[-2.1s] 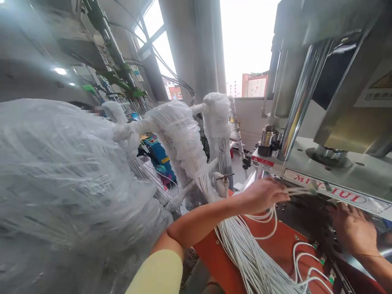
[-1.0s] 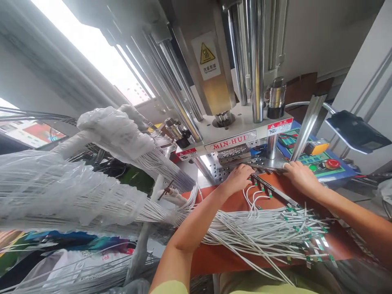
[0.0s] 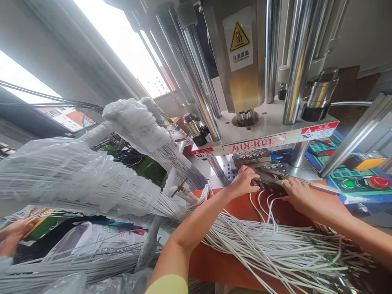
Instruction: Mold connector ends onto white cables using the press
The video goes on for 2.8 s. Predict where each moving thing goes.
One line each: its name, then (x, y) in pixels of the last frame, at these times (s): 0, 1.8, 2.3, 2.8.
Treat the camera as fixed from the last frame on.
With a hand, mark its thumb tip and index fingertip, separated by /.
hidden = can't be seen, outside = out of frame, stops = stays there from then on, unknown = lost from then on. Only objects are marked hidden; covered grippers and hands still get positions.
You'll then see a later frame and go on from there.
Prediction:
metal connector fixture bar: (269, 185) (248, 158) (254, 154) (252, 154)
small bunch of white cables: (263, 204) (248, 177) (249, 174) (249, 173)
left hand: (258, 190)/(260, 180) (237, 163)/(243, 159) (233, 162)/(244, 154) (233, 164)/(244, 157)

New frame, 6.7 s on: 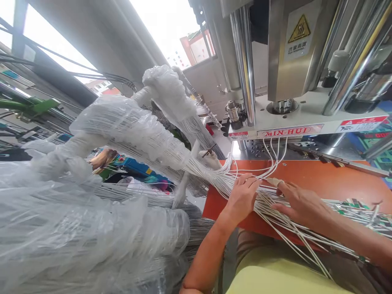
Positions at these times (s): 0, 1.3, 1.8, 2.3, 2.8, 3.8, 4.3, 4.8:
metal connector fixture bar: (334, 160) (334, 160) (334, 160) (334, 160) (334, 160) (334, 160) (319, 156) (314, 159)
small bunch of white cables: hidden hidden (299, 194) (315, 186) (332, 185) (319, 192) (301, 185) (300, 188)
large bundle of white cables: (266, 200) (283, 207) (312, 211) stops
left hand: (258, 192)/(265, 183) (260, 200)/(259, 203) (311, 199)/(302, 206) (339, 196)/(322, 201) (353, 193)/(336, 202) (359, 183)/(335, 187) (332, 171)/(318, 177) (335, 179)/(315, 179)
right hand: (276, 203)/(272, 186) (327, 215)/(337, 226) (332, 198)/(319, 200) (328, 189)/(307, 171) (380, 178)/(358, 181) (340, 183)/(327, 160) (346, 166)/(338, 166) (327, 174)/(317, 169)

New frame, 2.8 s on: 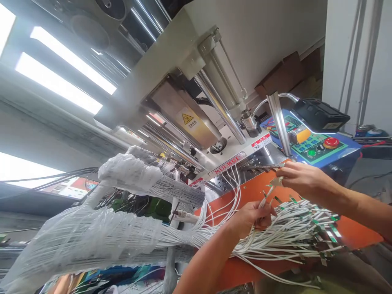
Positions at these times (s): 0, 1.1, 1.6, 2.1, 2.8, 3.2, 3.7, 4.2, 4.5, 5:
metal connector fixture bar: (268, 167) (268, 167) (263, 169) (255, 177) (259, 179) (257, 178) (259, 176) stops
small bunch of white cables: (263, 204) (264, 212) (256, 208) (257, 211) (258, 211) (256, 207) (253, 200) (256, 204) (257, 204) (251, 198)
left hand: (272, 207)/(276, 216) (275, 193)/(273, 200) (266, 186)/(265, 193) (272, 192)/(264, 195) (271, 191)/(263, 193) (258, 182)/(263, 186) (256, 181)/(257, 178) (261, 187)/(265, 186) (262, 187)/(263, 184) (246, 178)/(248, 182)
right hand: (281, 184)/(278, 190) (276, 193)/(258, 180) (283, 169)/(279, 171) (270, 187)/(264, 183) (272, 192)/(265, 183) (269, 193)/(263, 183) (268, 191)/(263, 181) (270, 191)/(266, 181) (269, 191)/(268, 183) (268, 191)/(262, 176)

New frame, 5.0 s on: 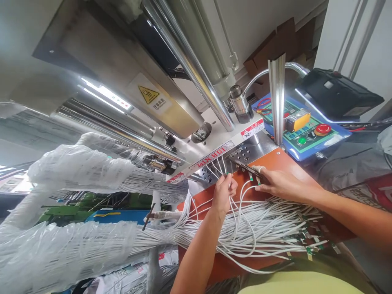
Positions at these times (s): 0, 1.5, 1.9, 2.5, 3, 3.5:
left hand: (234, 174)/(236, 177) (245, 175)/(244, 179) (243, 172)/(243, 177) (240, 173)/(236, 178) (240, 169)/(238, 174) (240, 167)/(242, 172)

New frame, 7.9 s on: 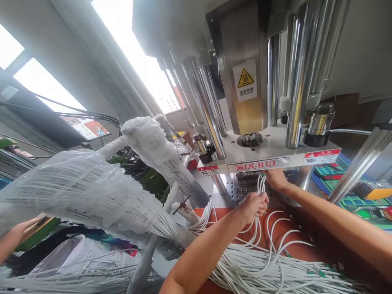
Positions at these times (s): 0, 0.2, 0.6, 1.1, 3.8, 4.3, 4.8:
metal connector fixture bar: (300, 222) (300, 222) (300, 222) (310, 229) (252, 174) (250, 174) (266, 173)
metal connector fixture bar: (263, 172) (272, 180) (338, 212) (314, 213) hidden hidden hidden
small bunch of white cables: (261, 189) (259, 213) (198, 195) (213, 217) hidden hidden hidden
small bunch of white cables: (280, 233) (280, 233) (280, 233) (284, 238) (249, 196) (250, 197) (254, 196)
left hand: (268, 193)/(266, 204) (258, 212)/(256, 224) (185, 180)/(180, 188) (288, 218)/(294, 203) unknown
right hand: (264, 172)/(261, 170) (278, 184)/(279, 184) (379, 232)/(387, 244) (338, 229)/(342, 233) (260, 177)/(258, 176) (251, 176)/(254, 176) (285, 179)/(276, 174)

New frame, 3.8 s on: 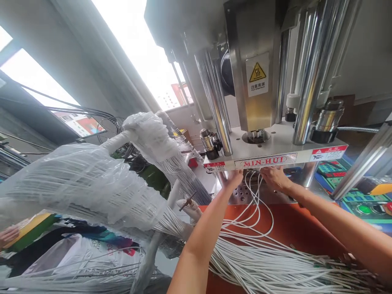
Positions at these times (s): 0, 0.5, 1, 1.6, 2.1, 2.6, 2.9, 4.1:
metal connector fixture bar: (254, 171) (253, 171) (269, 170) stops
small bunch of white cables: (253, 192) (253, 193) (258, 192) (258, 206) (259, 209) stops
right hand: (263, 173)/(262, 173) (254, 173)/(258, 172) (288, 175)/(279, 171) (274, 171)/(274, 173) (272, 168)/(272, 165) (272, 167)/(270, 163) (272, 167)/(269, 163) unknown

